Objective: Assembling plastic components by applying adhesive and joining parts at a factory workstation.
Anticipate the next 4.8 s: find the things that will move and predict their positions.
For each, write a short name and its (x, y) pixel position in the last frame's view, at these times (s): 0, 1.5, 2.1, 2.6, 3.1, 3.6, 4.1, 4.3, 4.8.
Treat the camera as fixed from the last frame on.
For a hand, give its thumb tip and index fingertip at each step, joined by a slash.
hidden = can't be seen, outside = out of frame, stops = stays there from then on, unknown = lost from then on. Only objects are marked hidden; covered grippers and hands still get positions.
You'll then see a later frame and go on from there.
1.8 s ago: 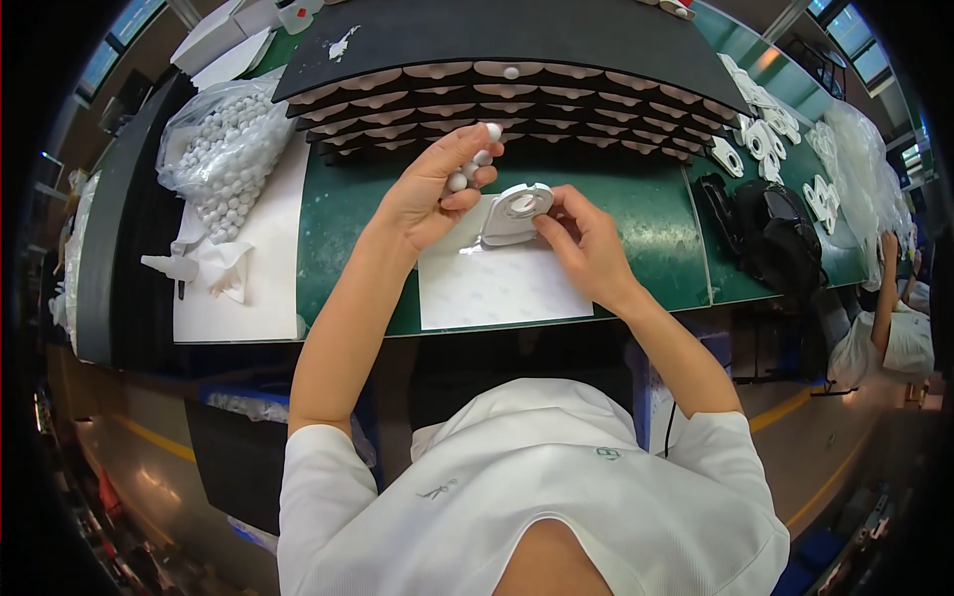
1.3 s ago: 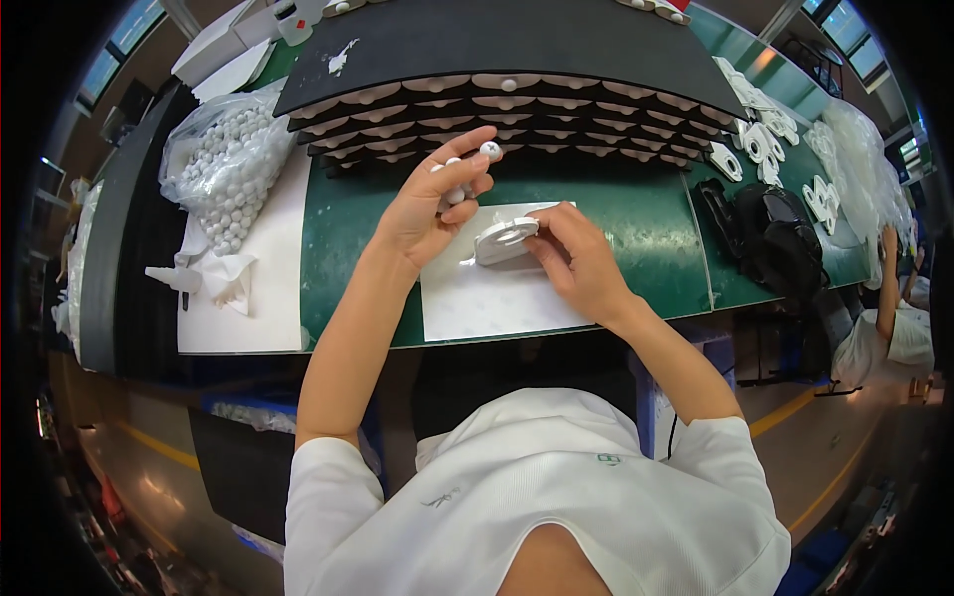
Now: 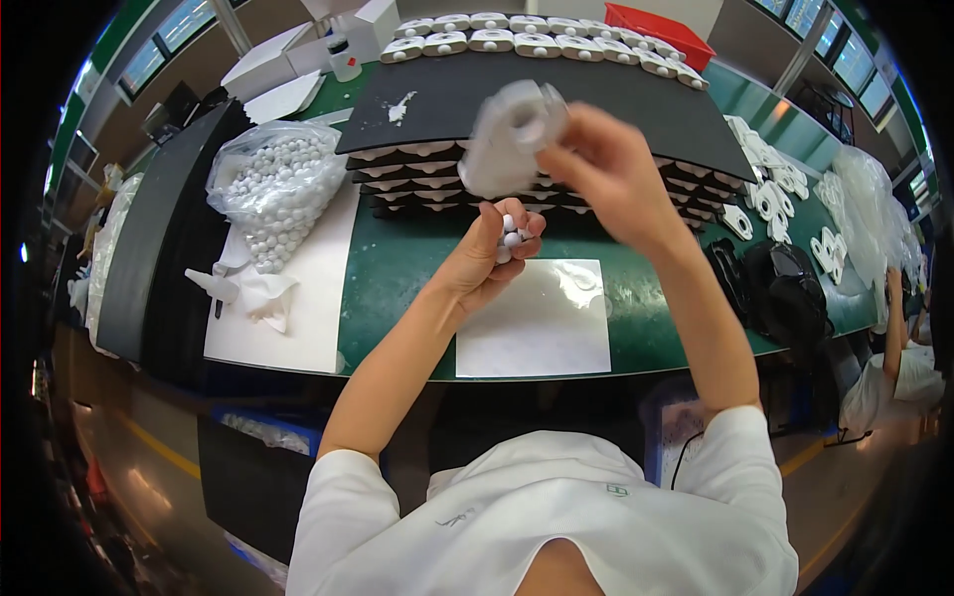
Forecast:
handful of small white balls: (510, 238) (503, 234) (517, 231) (509, 228) (506, 225) (505, 227) (527, 252) (531, 251) (519, 245)
white plastic housing with round hole: (511, 137) (396, 73) stops
white plastic housing with round hole: (736, 221) (739, 215) (707, 245) (599, 272) (550, 278) (537, 289) (615, 238) (612, 240) (604, 231)
left hand: (507, 194)/(517, 229) (500, 195)/(516, 207) (523, 193)/(546, 180) (513, 193)/(529, 196) (508, 194)/(528, 183) (519, 205)/(532, 186) (557, 243)/(563, 224) (562, 249)/(567, 231) (565, 262)/(554, 255)
right hand: (541, 151)/(534, 122) (737, 224)/(745, 215) (713, 261)/(722, 246) (618, 282)/(613, 270) (569, 286)/(568, 274) (565, 291)/(562, 278) (617, 249)/(605, 232) (616, 249)/(604, 233) (609, 253)/(608, 229)

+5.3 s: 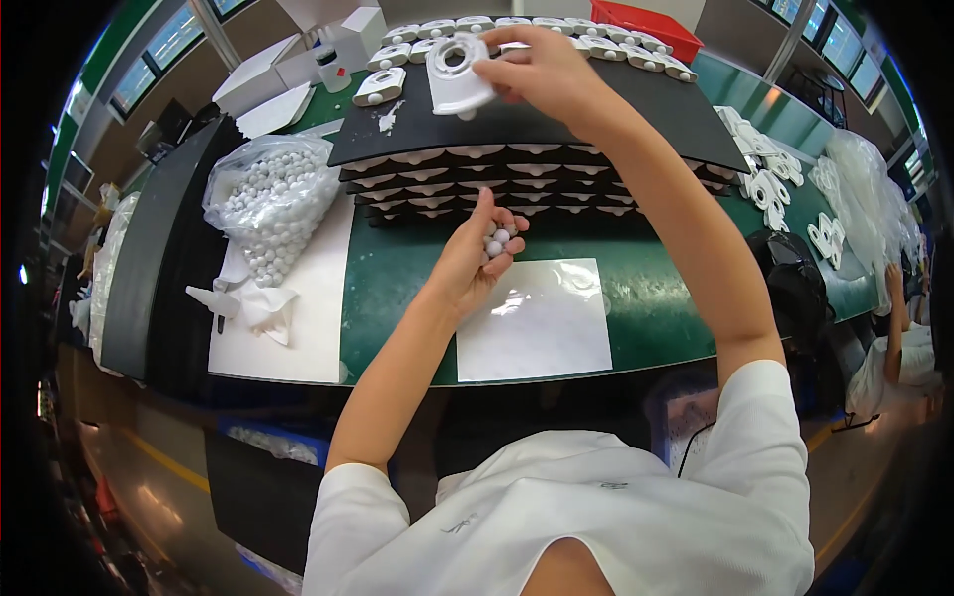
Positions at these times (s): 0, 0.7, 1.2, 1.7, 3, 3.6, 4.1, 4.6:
handful of small white balls: (495, 240) (491, 245) (491, 238) (502, 236) (496, 246) (498, 243) (516, 248) (516, 271)
white plastic housing with round hole: (459, 74) (429, 79) stops
white plastic housing with round hole: hidden hidden (748, 183) (774, 186) (547, 274) (538, 289) (607, 240) (605, 245)
left hand: (486, 194)/(512, 223) (495, 207)/(505, 219) (487, 201)/(509, 211) (511, 212)/(520, 197) (516, 214)/(521, 201) (509, 208)/(521, 202) (544, 241)/(547, 230) (554, 255)/(550, 259)
right hand: (476, 73)/(479, 55) (613, 39)/(612, 36) (738, 156)/(759, 182) (788, 182)/(792, 176) (565, 284)/(560, 271) (558, 290)/(556, 277) (607, 247)/(593, 235) (605, 252)/(593, 239)

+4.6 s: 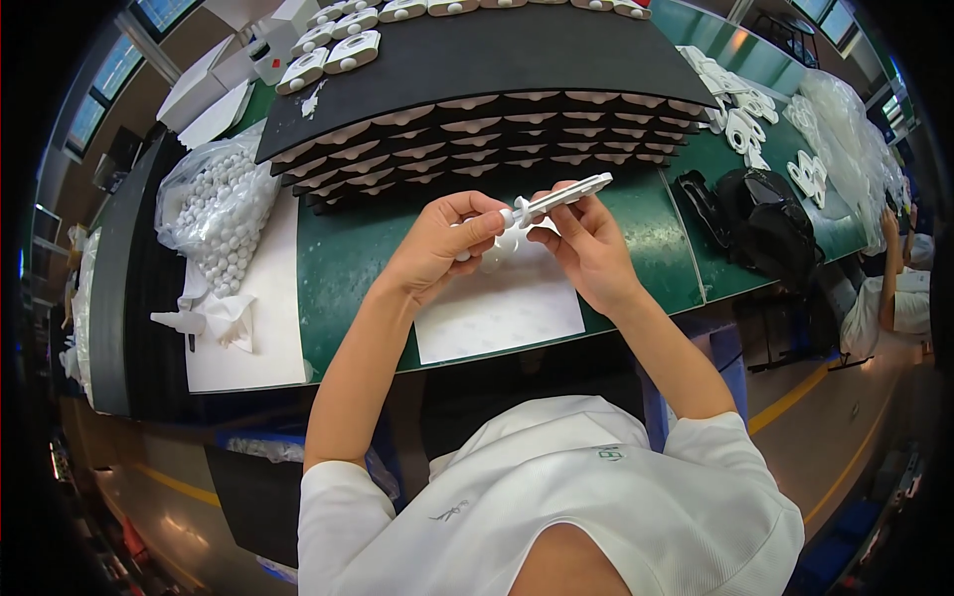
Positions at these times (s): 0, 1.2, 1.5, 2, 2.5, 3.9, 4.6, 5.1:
handful of small white balls: (465, 238) (438, 225) (437, 209) (434, 209) (445, 214) (451, 223) (465, 237) (455, 235)
white plastic housing with round hole: (560, 198) (411, 33) stops
white plastic housing with round hole: hidden hidden hidden (734, 133) (759, 99) (546, 209) (564, 196) (476, 98)
left hand: (505, 216)/(502, 220) (454, 186)/(462, 170) (432, 164)/(460, 175) (426, 167)/(452, 169) (456, 185)/(459, 166) (468, 184)/(478, 167) (502, 215)/(505, 211) (448, 176)/(464, 205)
right hand: (562, 205)/(548, 193) (434, 6)/(440, 12) outside (749, 137)/(732, 113) (771, 116)/(773, 100) (544, 220)/(535, 205) (563, 204)/(551, 189) (508, 104)/(499, 80)

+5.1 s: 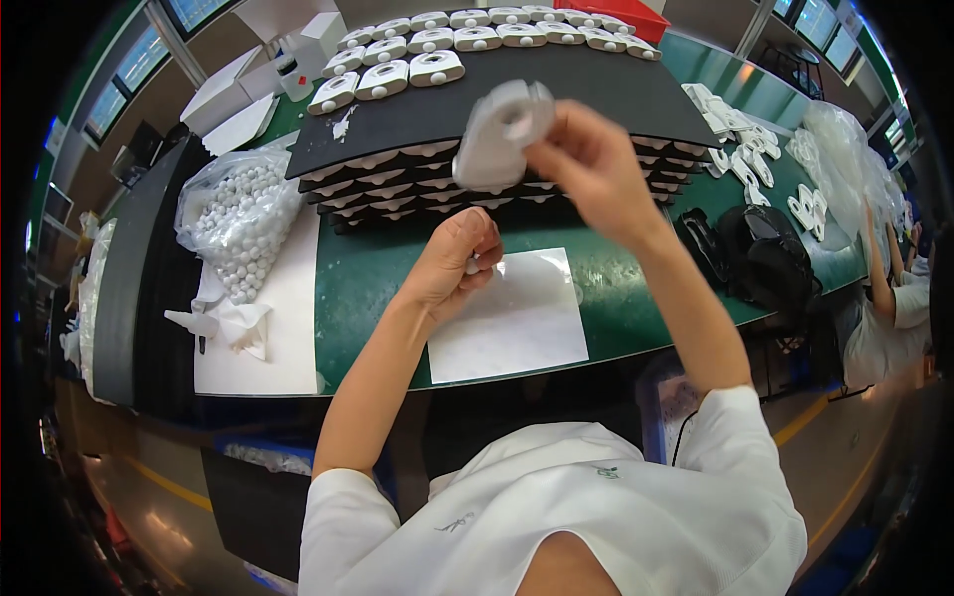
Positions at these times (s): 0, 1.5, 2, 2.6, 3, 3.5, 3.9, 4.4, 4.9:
handful of small white balls: (474, 262) (456, 239) (463, 243) (456, 249) (458, 237) (457, 240) stops
white plastic housing with round hole: (501, 136) (495, 66) stops
white plastic housing with round hole: (756, 195) (747, 194) (731, 174) (768, 173) (701, 169) (716, 154) (611, 219) (514, 270) (509, 280)
left hand: (472, 207)/(483, 235) (452, 195)/(477, 206) (474, 205)/(485, 186) (473, 209)/(480, 199) (465, 199)/(476, 194) (464, 199)/(477, 196) (470, 200)/(487, 196) (476, 207)/(486, 194) (478, 205)/(487, 189)
right hand: (531, 144)/(524, 120) (745, 198)/(771, 205) (735, 184)/(740, 176) (779, 189)/(780, 178) (722, 154)/(705, 158) (734, 137)/(717, 135) (639, 214)/(630, 207) (539, 270)/(537, 259) (534, 278)/(533, 266)

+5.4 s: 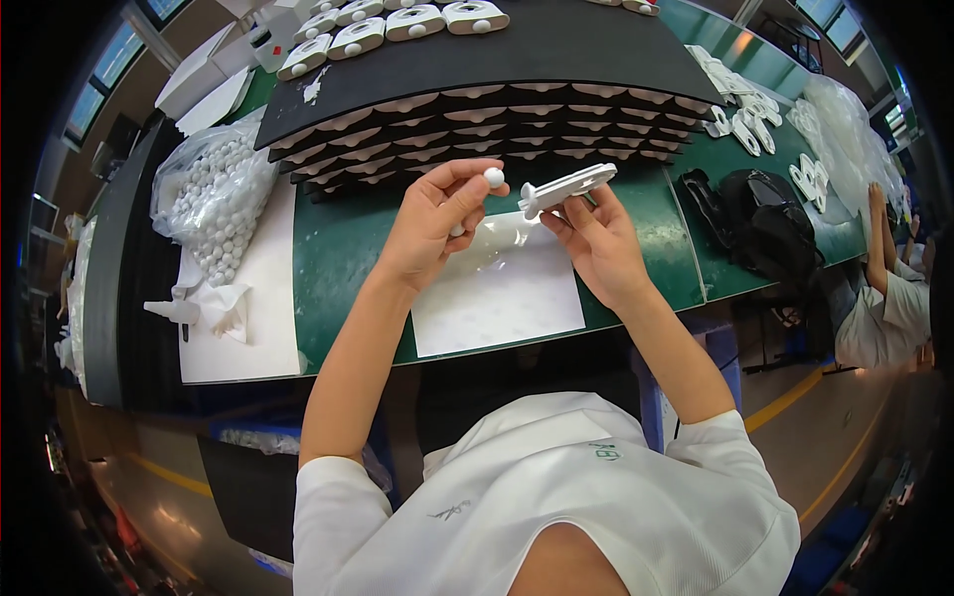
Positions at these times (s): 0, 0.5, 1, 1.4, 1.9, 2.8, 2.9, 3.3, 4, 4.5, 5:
handful of small white balls: (461, 221) (464, 209) (467, 200) (441, 210) (440, 205) (436, 213) (439, 213) (439, 208) (440, 208) (440, 212) (461, 201)
white plastic housing with round hole: (566, 189) (568, 185) (535, 161) (554, 8) (534, 14) stops
white plastic housing with round hole: hidden hidden hidden hidden hidden (725, 165) (679, 220) (636, 232) (498, 233) (489, 248) (567, 179)
left hand: (487, 180)/(496, 164) (510, 213)/(510, 193) (505, 220)/(497, 193) (456, 167)/(467, 160) (442, 158)/(458, 171) (448, 166)/(455, 161) (452, 167)/(459, 163) (458, 164)/(467, 151) (458, 166)/(466, 150) (458, 170)/(470, 144) (505, 204)/(503, 181)
right hand: (573, 198)/(563, 177) (576, 193)/(565, 170) (565, 159)/(558, 132) outside (678, 10)/(677, 10) (748, 186)/(744, 184) (717, 238)/(711, 229) (652, 259)/(648, 225) (520, 239)/(515, 229) (515, 245)/(511, 234) (572, 187)/(553, 176)

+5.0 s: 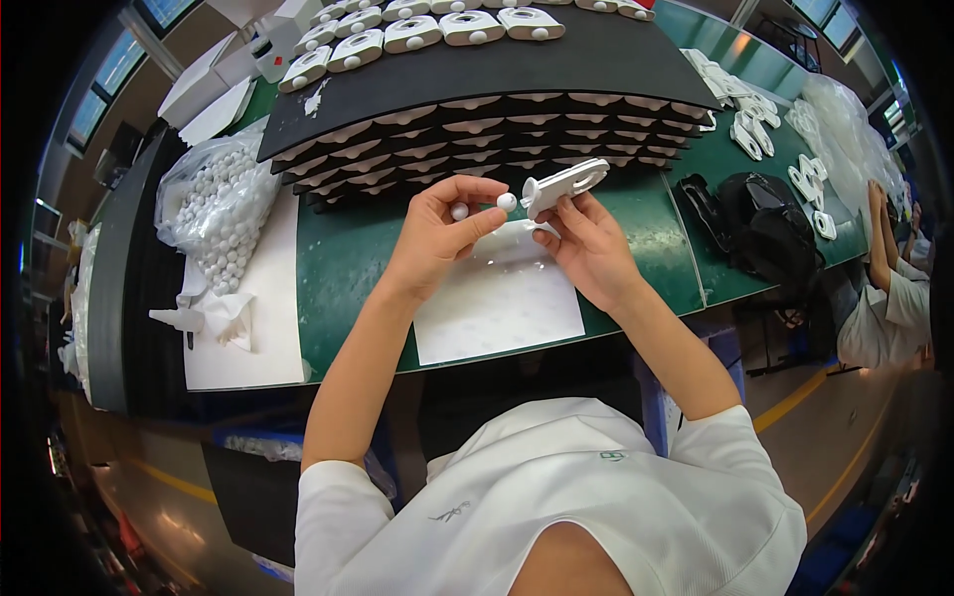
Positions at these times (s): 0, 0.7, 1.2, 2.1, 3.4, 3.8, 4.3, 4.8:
handful of small white balls: (461, 212) (459, 212) (461, 214) (430, 223) (429, 212) (434, 199) (433, 209) (456, 209)
white plastic housing with round hole: (565, 188) (558, 188) (531, 172) (582, 26) stops
white plastic housing with round hole: hidden hidden hidden hidden (639, 160) (497, 243) (493, 256) (556, 200)
left hand: (504, 214)/(502, 192) (510, 227)/(506, 199) (507, 228)/(495, 198) (449, 194)/(455, 172) (437, 173)/(446, 155) (434, 163)/(450, 162) (449, 175)/(452, 154) (490, 208)/(489, 187)
right hand: (569, 196)/(551, 185) (564, 198)/(548, 188) (559, 181)/(552, 159) (695, 48)/(699, 50) (666, 178)/(655, 160) (518, 246)/(513, 237) (517, 252)/(515, 241) (559, 209)/(544, 197)

